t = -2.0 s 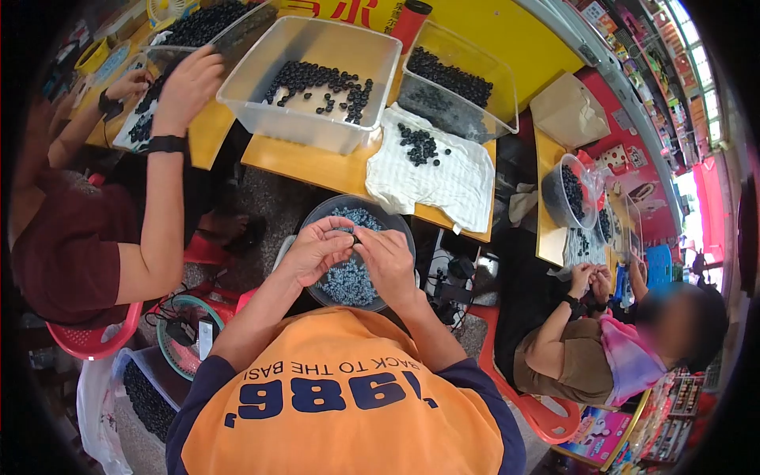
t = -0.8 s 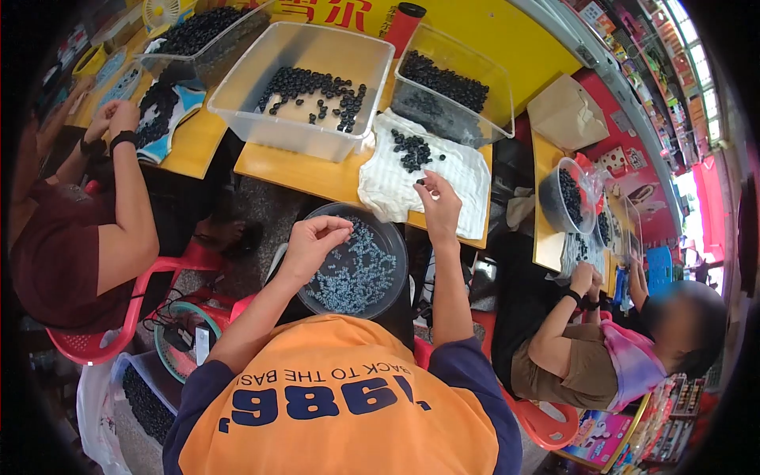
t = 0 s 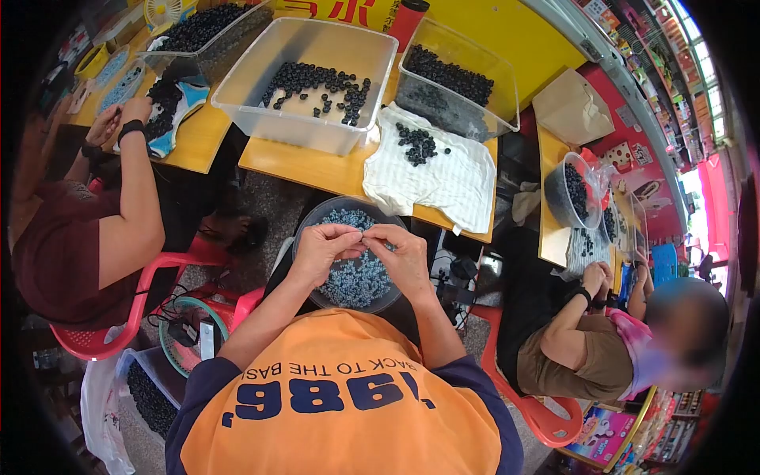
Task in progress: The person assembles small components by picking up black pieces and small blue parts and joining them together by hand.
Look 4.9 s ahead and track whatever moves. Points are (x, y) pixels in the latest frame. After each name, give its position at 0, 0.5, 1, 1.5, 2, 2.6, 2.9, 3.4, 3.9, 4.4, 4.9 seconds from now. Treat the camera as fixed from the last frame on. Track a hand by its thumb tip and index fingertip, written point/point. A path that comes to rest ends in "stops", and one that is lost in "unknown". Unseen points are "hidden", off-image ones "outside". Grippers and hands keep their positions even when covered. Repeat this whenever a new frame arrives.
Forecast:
black round shell piece: (361, 240) (304, 209) (297, 231) (297, 235) (305, 239) (314, 244) (320, 248) (323, 247) (323, 245) (323, 251) (333, 239)
small black cap piece: hidden hidden (404, 185) (404, 185) (404, 185) (404, 185) (404, 185) (404, 185) (404, 185) (410, 182) (379, 207)
left hand: (356, 233)/(360, 234) (296, 213)/(299, 202) (292, 234)/(298, 224) (292, 237)/(298, 227) unknown
right hand: (370, 240)/(371, 232) (417, 181)/(418, 178) (344, 260)/(342, 257) (346, 250)/(345, 246) (347, 251)/(344, 245) (344, 251)/(343, 242) (338, 253)/(335, 243) (335, 251)/(334, 244) (334, 251)/(330, 240) (417, 188)/(417, 180) (397, 196)/(397, 187)

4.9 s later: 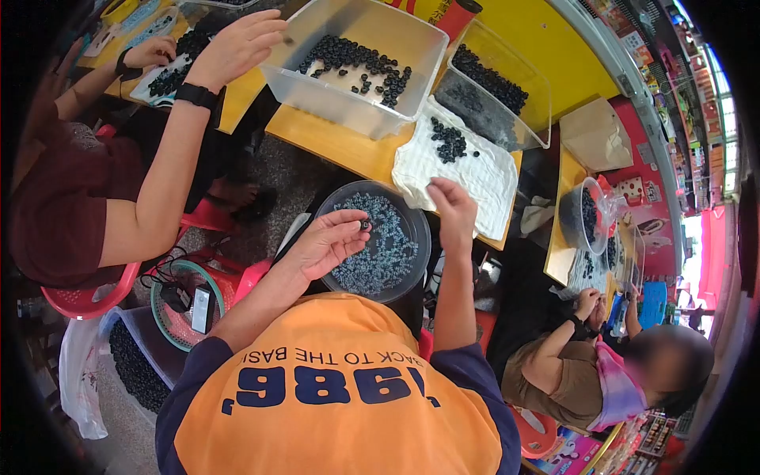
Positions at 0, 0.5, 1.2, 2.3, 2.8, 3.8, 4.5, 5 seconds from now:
black round shell piece: (365, 224) (364, 224) (365, 226) (327, 211) (341, 220) (353, 230) (356, 253) (369, 107)
small black cap piece: (414, 199) (373, 228) (369, 225) hidden (373, 229) (354, 232) (359, 255) (375, 108)
left hand: (353, 223)/(363, 215) (352, 222)/(359, 215) (355, 227)/(361, 220) (316, 213)/(322, 205) (328, 220)/(335, 213) (344, 228)/(350, 220) (348, 253)/(360, 231) (360, 107)/(364, 95)
right hand: (430, 191)/(431, 182) (379, 234)/(378, 220) (376, 231)/(375, 219) (362, 247)/(362, 241) (380, 234)/(376, 223) (363, 240)/(365, 230) (355, 261)/(351, 244) (469, 177)/(465, 172)

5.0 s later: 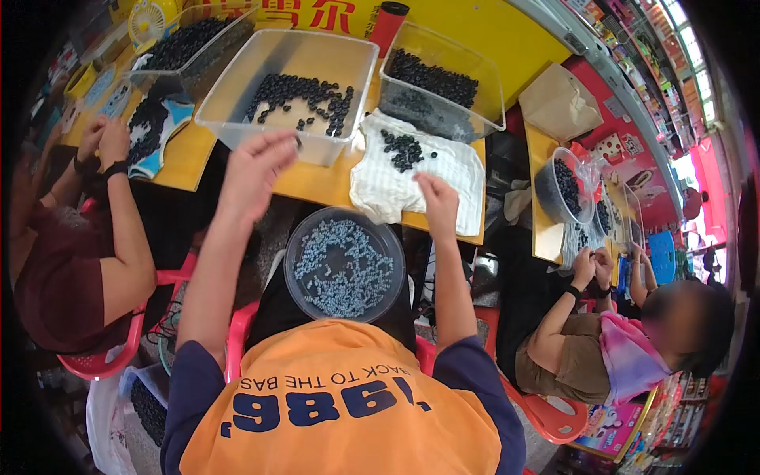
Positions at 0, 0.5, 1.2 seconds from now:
black round shell piece: (433, 154) (430, 161) (328, 248)
left hand: (288, 145)/(291, 132) (335, 205)/(340, 194) (319, 250)/(325, 245)
right hand: (423, 181)/(418, 177) (432, 165)/(433, 158) (338, 253)/(333, 241)

